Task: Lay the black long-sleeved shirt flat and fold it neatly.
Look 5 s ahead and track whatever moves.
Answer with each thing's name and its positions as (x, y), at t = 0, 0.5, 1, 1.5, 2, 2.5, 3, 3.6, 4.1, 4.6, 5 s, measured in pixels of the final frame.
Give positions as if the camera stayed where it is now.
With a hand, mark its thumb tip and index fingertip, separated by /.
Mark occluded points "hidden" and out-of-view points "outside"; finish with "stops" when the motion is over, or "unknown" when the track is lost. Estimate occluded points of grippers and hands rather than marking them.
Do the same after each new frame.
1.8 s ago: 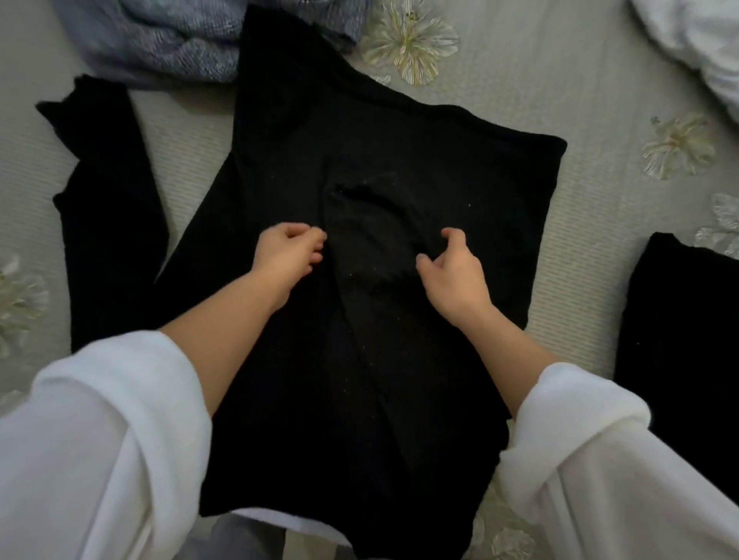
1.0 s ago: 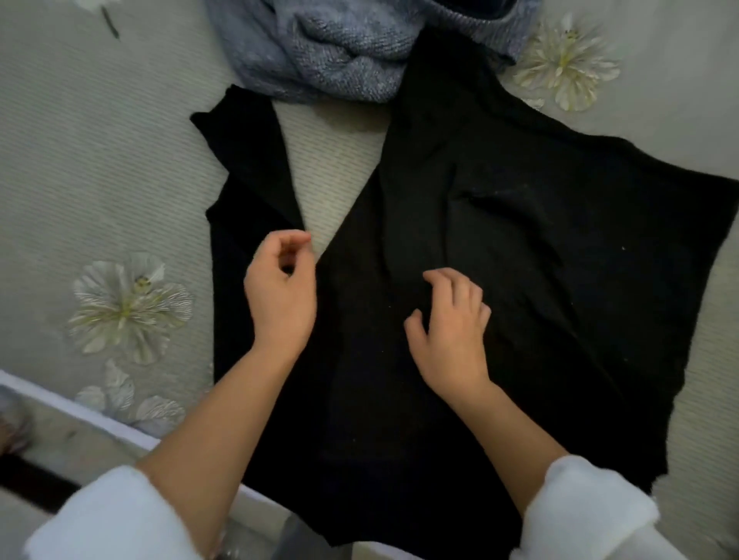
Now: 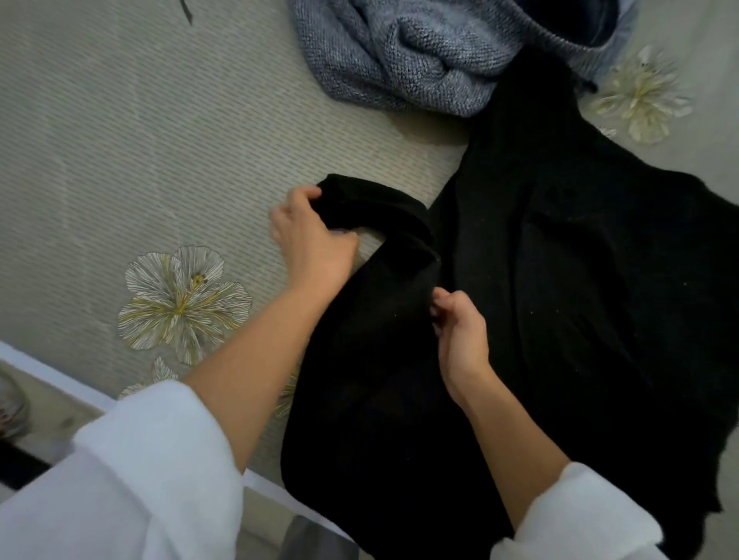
black long-sleeved shirt: (543, 358) (551, 357) (528, 338) (511, 383) (593, 416) (544, 380) (534, 350) (550, 362) (550, 362) (560, 385) (558, 392)
left hand: (348, 234)/(322, 192) (229, 115)/(219, 128) (257, 180)/(251, 184) outside (547, 255)/(545, 203) (474, 404)/(468, 342) (447, 405)/(444, 352) (449, 406)/(449, 355) outside/(419, 482) (398, 519)/(426, 473) (376, 517)/(400, 479)
right hand: (428, 298)/(411, 298) (412, 314)/(422, 313) (379, 270)/(376, 272) (301, 401)/(301, 345) (507, 358)/(485, 351) (638, 347)/(627, 345) (708, 341)/(728, 330) (556, 428)/(590, 389) outside outside outside

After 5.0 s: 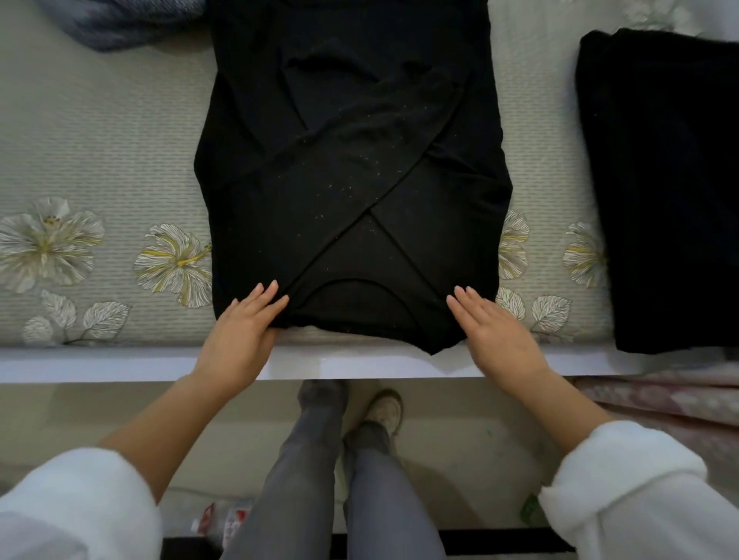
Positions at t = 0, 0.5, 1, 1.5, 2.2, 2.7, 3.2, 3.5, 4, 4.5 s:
black long-sleeved shirt: (352, 162) (355, 257) (352, 193) (352, 172) (353, 158) (353, 158) (366, 159) (350, 128) (274, 154) (260, 158)
left hand: (273, 326)/(282, 293) (290, 349)/(245, 357) (217, 144)/(226, 134) (237, 85)/(217, 66) (323, 177)/(309, 137) (451, 210)/(427, 177) (362, 177)/(344, 145) (348, 187)/(332, 155) (190, 163)/(235, 169) (200, 192)/(205, 168)
right hand: (478, 344)/(454, 303) (506, 370)/(505, 372) (489, 140)/(487, 117) (459, 94)/(485, 73) (403, 178)/(406, 148) (520, 138)/(517, 144) (471, 167)/(469, 166) (431, 104)/(429, 129) (219, 125)/(218, 113) (301, 168)/(302, 159)

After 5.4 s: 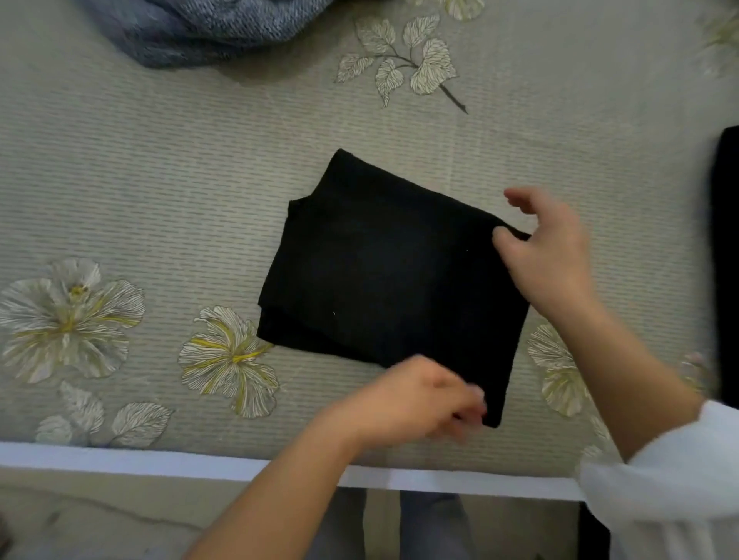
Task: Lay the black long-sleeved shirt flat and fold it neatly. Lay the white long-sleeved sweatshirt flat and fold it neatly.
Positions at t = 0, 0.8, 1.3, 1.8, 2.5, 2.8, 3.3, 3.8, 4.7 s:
black long-sleeved shirt: (398, 283) (400, 285) (399, 291) (644, 311) outside outside stops
left hand: (478, 386)/(485, 405) (362, 291)/(343, 248) (329, 286)/(304, 270) (640, 275)/(660, 244) outside outside outside (693, 181)/(671, 145) (623, 108)/(601, 80)
right hand: (499, 228)/(507, 190) (433, 308)/(449, 265) (482, 319)/(508, 305) outside outside outside outside outside outside

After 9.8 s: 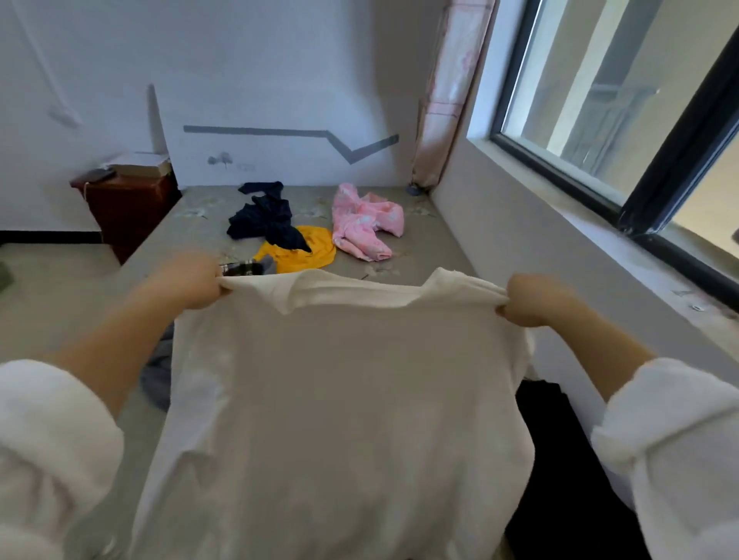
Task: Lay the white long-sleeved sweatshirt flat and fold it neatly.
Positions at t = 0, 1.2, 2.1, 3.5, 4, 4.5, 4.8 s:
white long-sleeved sweatshirt: (346, 427) (330, 411) (334, 447) (345, 437) (339, 455) (339, 455) (331, 453)
left hand: (221, 285)/(206, 295) (214, 493)/(226, 479) (320, 516)/(317, 503) (362, 402)/(352, 390) (363, 401)/(353, 389) (369, 407)/(361, 392) (444, 437)/(438, 418)
right hand: (505, 307)/(515, 300) (460, 456)/(453, 439) (429, 493)/(431, 481) (422, 348)/(428, 339) (395, 368)/(398, 350) (498, 366)/(516, 365) (492, 359)/(495, 361)

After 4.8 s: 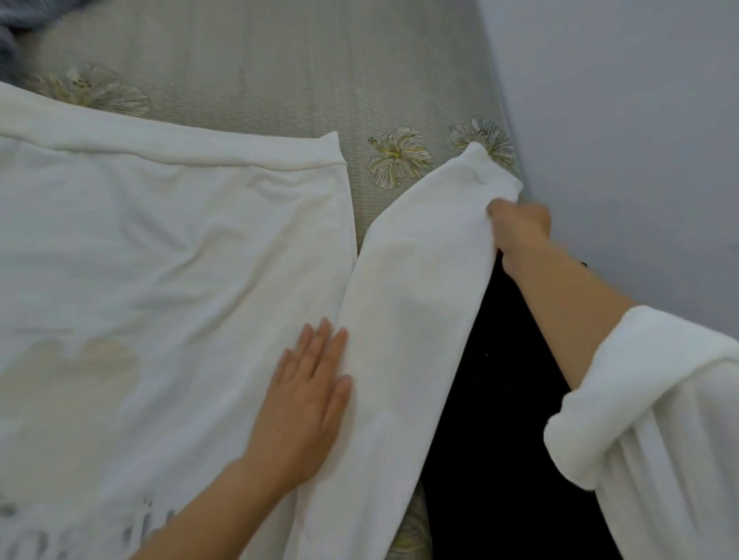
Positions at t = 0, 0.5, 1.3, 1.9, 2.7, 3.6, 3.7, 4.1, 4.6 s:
white long-sleeved sweatshirt: (127, 352) (94, 352) (117, 354) (117, 352) (188, 363) (242, 350) (237, 345) (198, 333) (127, 369)
left hand: (345, 377)/(343, 324) (284, 389)/(329, 390) (195, 462)/(219, 443) outside (53, 363)/(73, 354) unknown
right hand: (490, 206)/(492, 211) (46, 104)/(40, 110) (339, 414)/(325, 393) (366, 397)/(375, 410) (156, 407)/(183, 337) outside outside outside outside

